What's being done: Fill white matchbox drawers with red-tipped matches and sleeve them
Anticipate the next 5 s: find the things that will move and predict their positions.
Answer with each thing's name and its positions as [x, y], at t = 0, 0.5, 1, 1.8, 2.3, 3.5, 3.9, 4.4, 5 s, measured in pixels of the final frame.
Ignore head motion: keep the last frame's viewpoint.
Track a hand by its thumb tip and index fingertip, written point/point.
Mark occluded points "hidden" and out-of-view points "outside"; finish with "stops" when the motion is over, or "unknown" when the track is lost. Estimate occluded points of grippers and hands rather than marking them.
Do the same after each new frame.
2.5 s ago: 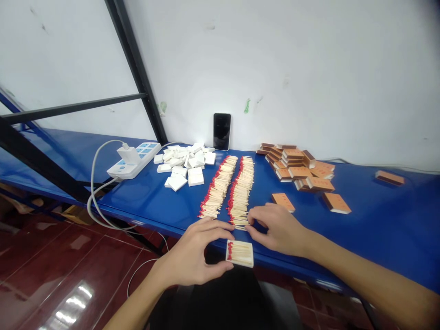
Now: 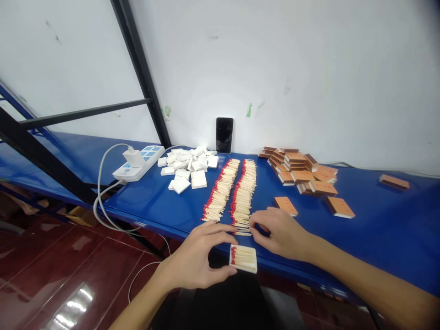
left hand: [232, 272]/[238, 248] [231, 269]/[236, 246] [231, 267]/[236, 244] [229, 264]/[234, 242] [228, 267]/[233, 245] stops
right hand: [253, 228]/[255, 234] [254, 230]/[253, 234] [254, 231]/[254, 236] [252, 232]/[253, 237] [251, 228]/[247, 233] [252, 233]/[243, 236] [251, 228]/[242, 229] [251, 230]/[241, 229] [251, 224]/[245, 225]

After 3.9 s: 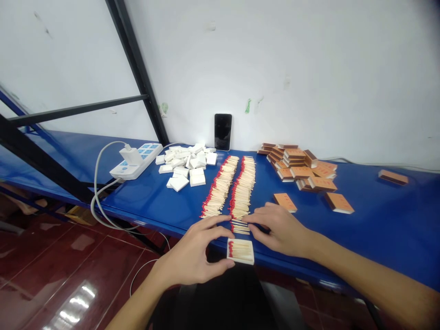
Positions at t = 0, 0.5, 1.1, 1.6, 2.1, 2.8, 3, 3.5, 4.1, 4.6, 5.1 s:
right hand: [251, 225]/[242, 226] [250, 227]/[240, 226] [250, 221]/[245, 222] [245, 221]/[243, 223] [247, 219]/[245, 225] [253, 221]/[253, 224] [253, 223]/[252, 227] [255, 219]/[256, 222] [254, 221]/[254, 224] [253, 218]/[253, 221] [253, 226]/[252, 230]

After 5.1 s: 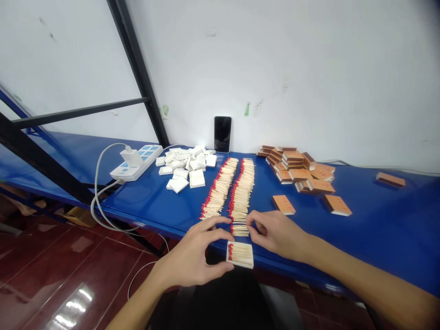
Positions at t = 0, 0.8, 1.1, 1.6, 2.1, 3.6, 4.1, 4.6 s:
right hand: [252, 227]/[251, 232] [251, 230]/[240, 227] [251, 230]/[245, 235] [250, 230]/[242, 234] [249, 230]/[244, 235] [243, 231]/[239, 229] stops

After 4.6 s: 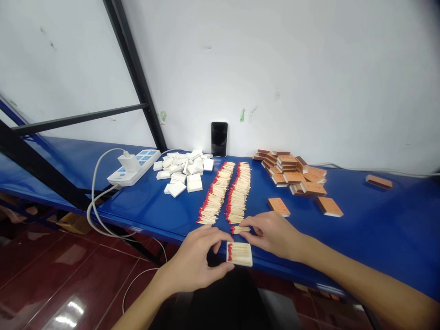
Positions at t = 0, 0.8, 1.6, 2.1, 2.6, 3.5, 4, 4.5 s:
bunch of red-tipped matches: [240, 230] [241, 230] [242, 230] [241, 230] [243, 232] [241, 241] [242, 241] hidden
left hand: [229, 265]/[231, 247] [230, 266]/[232, 248] [230, 265]/[233, 247] [230, 264]/[232, 248] [231, 264]/[233, 247] [233, 258]/[233, 240] [233, 257]/[233, 240] [231, 265]/[232, 246]
right hand: [241, 232]/[239, 231] [244, 231]/[241, 231] [242, 232]/[244, 233] [245, 229]/[245, 232] [244, 233]/[247, 236] [244, 244]/[243, 246] [244, 243]/[243, 244] [244, 230]/[237, 229]

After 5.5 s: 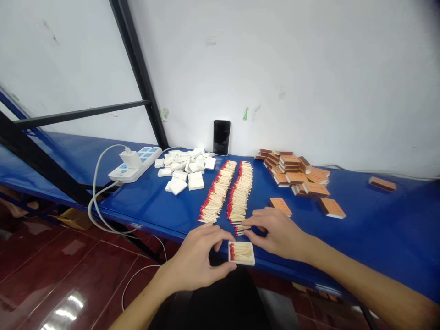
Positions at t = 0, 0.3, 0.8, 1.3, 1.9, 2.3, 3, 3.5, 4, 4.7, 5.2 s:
bunch of red-tipped matches: [243, 229] [244, 230] [244, 231] [244, 231] [246, 233] [245, 231] [246, 232] [246, 232] [246, 235] [247, 236] [249, 238]
right hand: [246, 229]/[242, 232] [246, 231]/[244, 234] [249, 230]/[246, 234] [245, 233]/[245, 234] [250, 234]/[250, 235] [249, 234]/[249, 234] [249, 231]/[250, 234] [250, 239]/[249, 234] [249, 236]/[252, 236] [250, 238]/[253, 239] [254, 241]/[256, 243]

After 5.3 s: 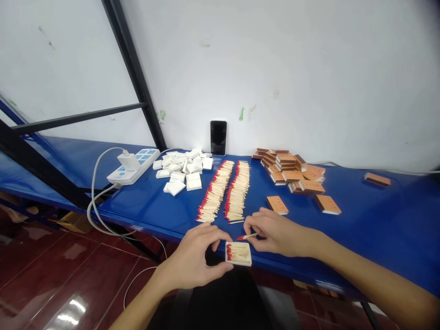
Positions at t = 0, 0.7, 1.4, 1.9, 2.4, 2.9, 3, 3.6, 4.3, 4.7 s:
white matchbox drawer: [239, 254] [238, 248] [239, 247] [238, 245] [237, 245] [239, 245] [240, 245] [238, 244] [235, 241] [235, 241]
bunch of red-tipped matches: [246, 237] [243, 231] [243, 228] [242, 240] [240, 241] hidden hidden hidden hidden hidden
single red-tipped match: hidden hidden hidden hidden hidden [235, 223] [237, 223] [241, 228] [237, 238] [236, 240]
left hand: [229, 265]/[231, 247] [229, 260]/[231, 243] [230, 259]/[232, 242] [233, 256]/[234, 239] [233, 256]/[233, 241] [230, 255]/[232, 239] stops
right hand: [252, 239]/[254, 241] [248, 233]/[251, 236] [248, 228]/[251, 233] [244, 243]/[245, 246] [237, 242]/[239, 250] [245, 233]/[242, 236] [246, 226]/[247, 231] [252, 229]/[252, 234] [246, 241]/[244, 244] [244, 245]/[237, 245]

